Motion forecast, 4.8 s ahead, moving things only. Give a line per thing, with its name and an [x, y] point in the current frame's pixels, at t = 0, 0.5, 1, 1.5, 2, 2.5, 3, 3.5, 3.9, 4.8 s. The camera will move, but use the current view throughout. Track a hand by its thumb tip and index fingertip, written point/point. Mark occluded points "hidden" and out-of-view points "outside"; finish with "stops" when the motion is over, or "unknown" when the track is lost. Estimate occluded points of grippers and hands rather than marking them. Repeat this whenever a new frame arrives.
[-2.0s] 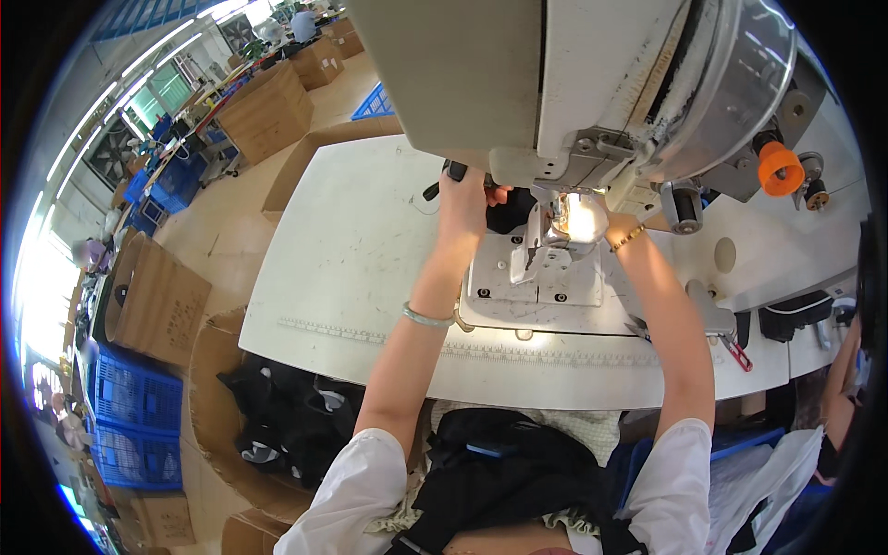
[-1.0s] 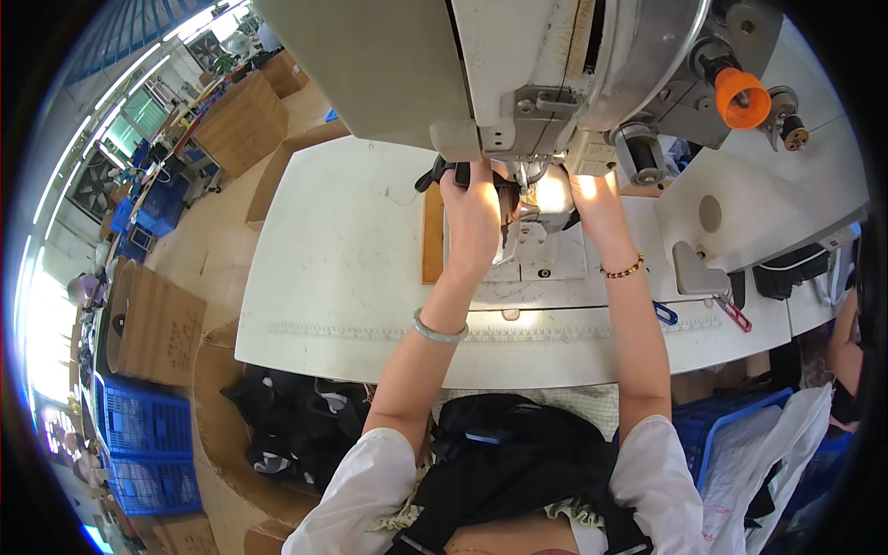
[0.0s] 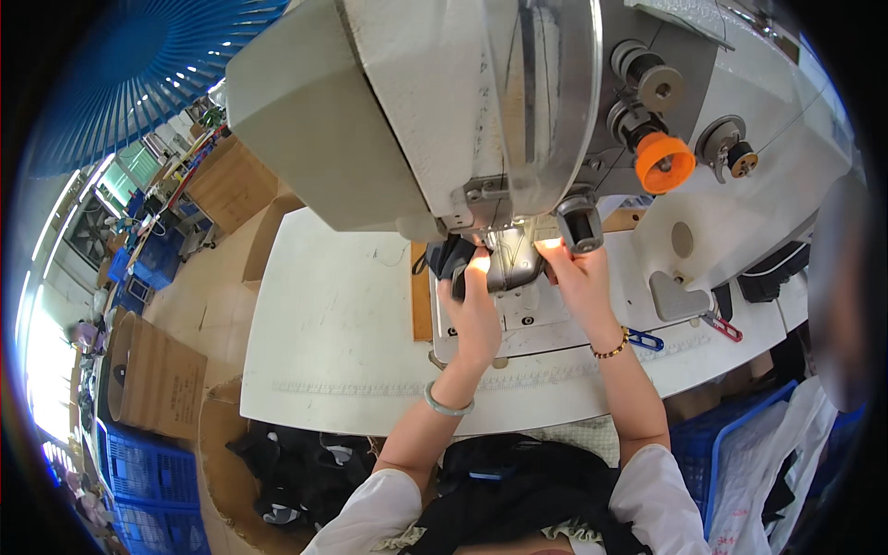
left hand: [481, 283]/[485, 253] [479, 297]/[478, 272] [485, 299]/[486, 278] [485, 290]/[482, 274] [480, 295]/[481, 272] [488, 287]/[485, 270] [487, 295]/[482, 269] [483, 295]/[475, 264] [483, 285]/[482, 265] [472, 290]/[474, 260]
right hand: [543, 248]/[562, 259] [543, 259]/[564, 266] [542, 273]/[564, 277] [544, 261]/[560, 275] [548, 256]/[565, 273] [550, 256]/[566, 272] [553, 250]/[561, 267] [551, 251]/[561, 266] [551, 255]/[562, 265] [543, 244]/[554, 258]

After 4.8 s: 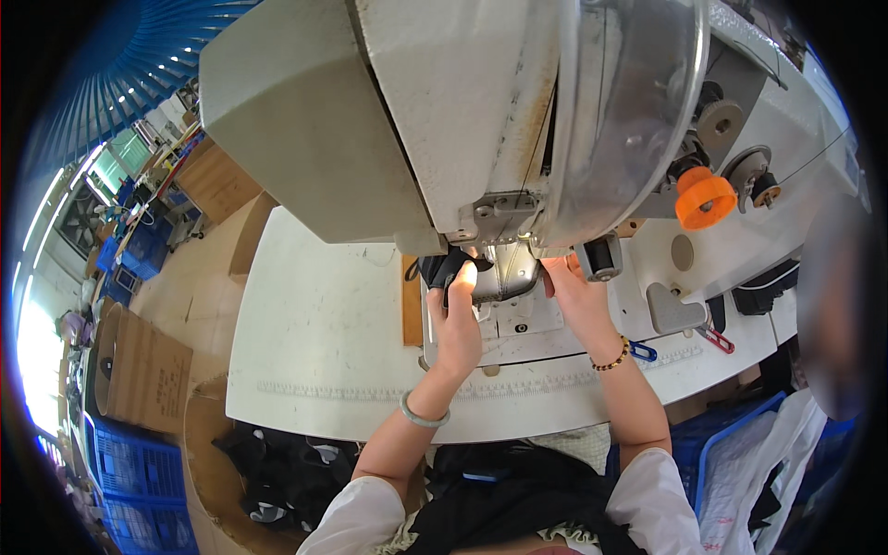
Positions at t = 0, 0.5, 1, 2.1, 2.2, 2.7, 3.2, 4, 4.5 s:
black fabric and leather bag piece: [486, 272] [489, 269] [487, 273] [489, 269] [485, 269] [482, 271] [482, 270] [373, 271] [443, 428]
left hand: [464, 297]/[468, 266] [468, 287]/[475, 258] [473, 268]/[483, 266] [467, 252]/[479, 259] [464, 248]/[475, 257] [462, 244]/[471, 246] [462, 245]/[466, 251] [350, 307]/[337, 268] [389, 392]/[364, 327]
right hand: [540, 253]/[551, 267] [544, 249]/[548, 264] [545, 260]/[554, 270] [534, 258]/[530, 255] [536, 254]/[538, 258] [534, 244]/[537, 252] [534, 238]/[533, 221] [481, 325]/[483, 298] [465, 380]/[473, 388]

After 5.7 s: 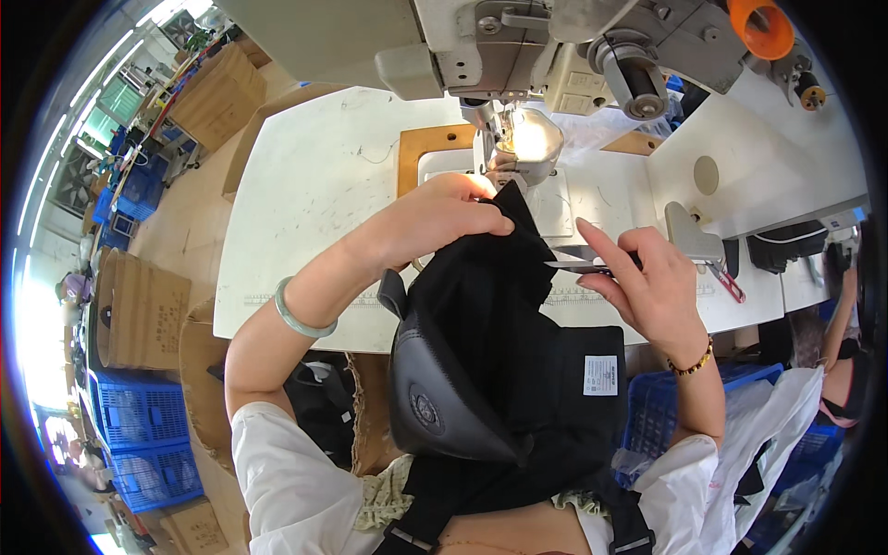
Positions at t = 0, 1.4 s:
blue thread snips: [597, 265] [552, 246]
right hand: [593, 281]/[588, 225] [562, 267]/[562, 230]

